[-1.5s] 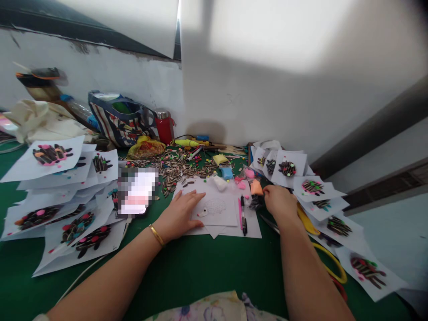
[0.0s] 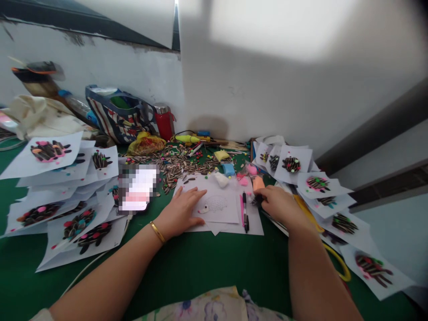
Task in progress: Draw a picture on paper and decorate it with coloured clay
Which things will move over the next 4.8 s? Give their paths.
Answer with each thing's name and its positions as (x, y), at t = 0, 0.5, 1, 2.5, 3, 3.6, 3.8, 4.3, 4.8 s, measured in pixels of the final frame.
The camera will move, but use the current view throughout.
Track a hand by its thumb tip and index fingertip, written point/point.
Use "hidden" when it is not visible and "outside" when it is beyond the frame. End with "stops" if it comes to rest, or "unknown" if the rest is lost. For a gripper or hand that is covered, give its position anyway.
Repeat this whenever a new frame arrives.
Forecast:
red clay in clear plastic wrapper: (244, 181) (244, 181) (244, 181) hidden (214, 201) (218, 208) (219, 207) (216, 204) (218, 201)
right hand: (266, 201)/(256, 194) (266, 201)/(257, 196) (259, 206)/(258, 198) (249, 183)/(245, 167) (219, 207)/(213, 207) (214, 211)/(211, 202) (214, 208)/(213, 207) (216, 211)/(213, 197) (218, 207)/(216, 194)

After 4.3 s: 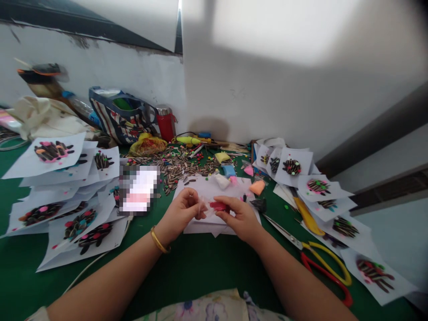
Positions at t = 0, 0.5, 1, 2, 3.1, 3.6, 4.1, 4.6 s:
left hand: (208, 204)/(197, 201) (205, 201)/(207, 202) (207, 207)/(206, 209) (209, 209)/(212, 198) (210, 207)/(214, 200) (210, 207)/(209, 211) (204, 201)/(210, 197) (207, 204)/(199, 202)
right hand: (217, 213)/(213, 199) (218, 209)/(216, 196) (216, 211)/(214, 205) (216, 211)/(216, 199) (216, 215)/(216, 205) (214, 212)/(213, 210) (217, 208)/(215, 202) (220, 207)/(218, 205)

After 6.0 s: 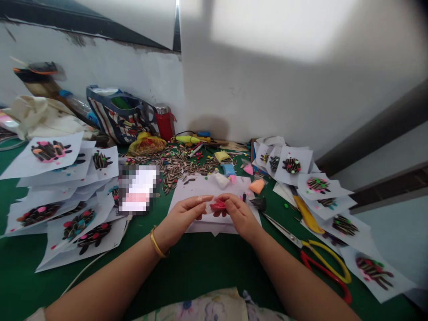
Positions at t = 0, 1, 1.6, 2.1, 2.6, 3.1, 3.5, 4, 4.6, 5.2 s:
red clay in clear plastic wrapper: (218, 207) (217, 206) (217, 208) (219, 206) (215, 212) (214, 212) (214, 211) (212, 215) (214, 210) (215, 212)
left hand: (207, 204)/(213, 198) (210, 211)/(210, 214) (208, 207)/(208, 210) (203, 199)/(204, 200) (208, 212)/(214, 209) (205, 213)/(210, 213) (207, 209)/(210, 209) (208, 212)/(209, 215) (205, 205)/(205, 205) (206, 207)/(204, 212)
right hand: (225, 200)/(217, 201) (215, 209)/(218, 204) (215, 214)/(216, 202) (220, 209)/(222, 208) (213, 218)/(217, 214) (211, 218)/(214, 217) (212, 216)/(213, 213) (209, 220)/(209, 218) (216, 212)/(213, 211) (214, 210)/(213, 213)

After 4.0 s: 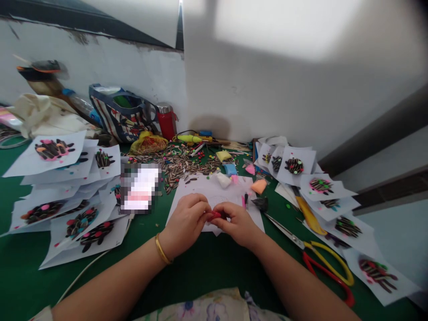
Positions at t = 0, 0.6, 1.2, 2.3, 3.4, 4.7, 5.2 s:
red clay in clear plastic wrapper: (214, 215) (216, 210) (217, 212) (217, 210) (213, 215) (207, 202) (206, 201)
left hand: (210, 211)/(211, 215) (207, 205)/(207, 205) (208, 206)/(206, 212) (206, 202)/(206, 208) (214, 209)/(215, 208) (204, 196)/(202, 195) (206, 199)/(205, 196)
right hand: (211, 220)/(211, 218) (218, 211)/(215, 210) (216, 210)/(215, 213) (218, 208)/(218, 208) (219, 212)/(222, 218) (222, 206)/(223, 208) (221, 207)/(214, 194)

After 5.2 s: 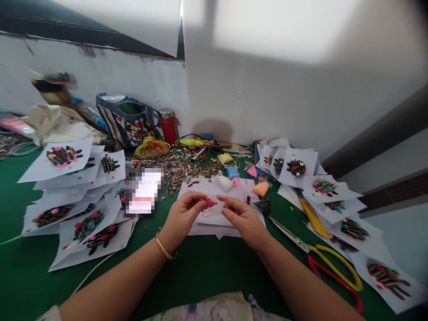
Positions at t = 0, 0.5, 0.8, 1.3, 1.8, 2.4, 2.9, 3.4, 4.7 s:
left hand: (208, 201)/(207, 199) (212, 207)/(209, 200) (214, 209)/(209, 203) (206, 201)/(206, 202) (208, 202)/(207, 199) (212, 207)/(212, 204) (215, 213)/(215, 209) (212, 209)/(212, 199) (209, 205)/(214, 196)
right hand: (223, 210)/(217, 197) (219, 217)/(211, 204) (220, 213)/(214, 206) (222, 211)/(215, 201) (224, 208)/(216, 200) (224, 214)/(215, 198) (221, 213)/(216, 207) (221, 216)/(215, 204) (225, 207)/(225, 207)

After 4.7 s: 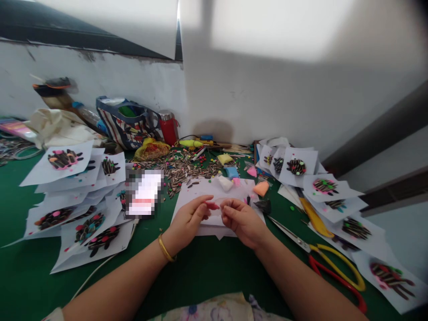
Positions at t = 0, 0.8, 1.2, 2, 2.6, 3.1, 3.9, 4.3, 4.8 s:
left hand: (209, 206)/(214, 197) (207, 203)/(210, 196) (215, 212)/(214, 204) (212, 211)/(209, 208) (215, 214)/(212, 207) (210, 210)/(212, 200) (208, 202)/(210, 196) (195, 192)/(204, 188) (195, 193)/(203, 189)
right hand: (224, 207)/(224, 207) (225, 208)/(220, 206) (221, 210)/(216, 204) (221, 209)/(218, 211) (219, 210)/(215, 213) (220, 208)/(217, 212) (226, 207)/(218, 200) stops

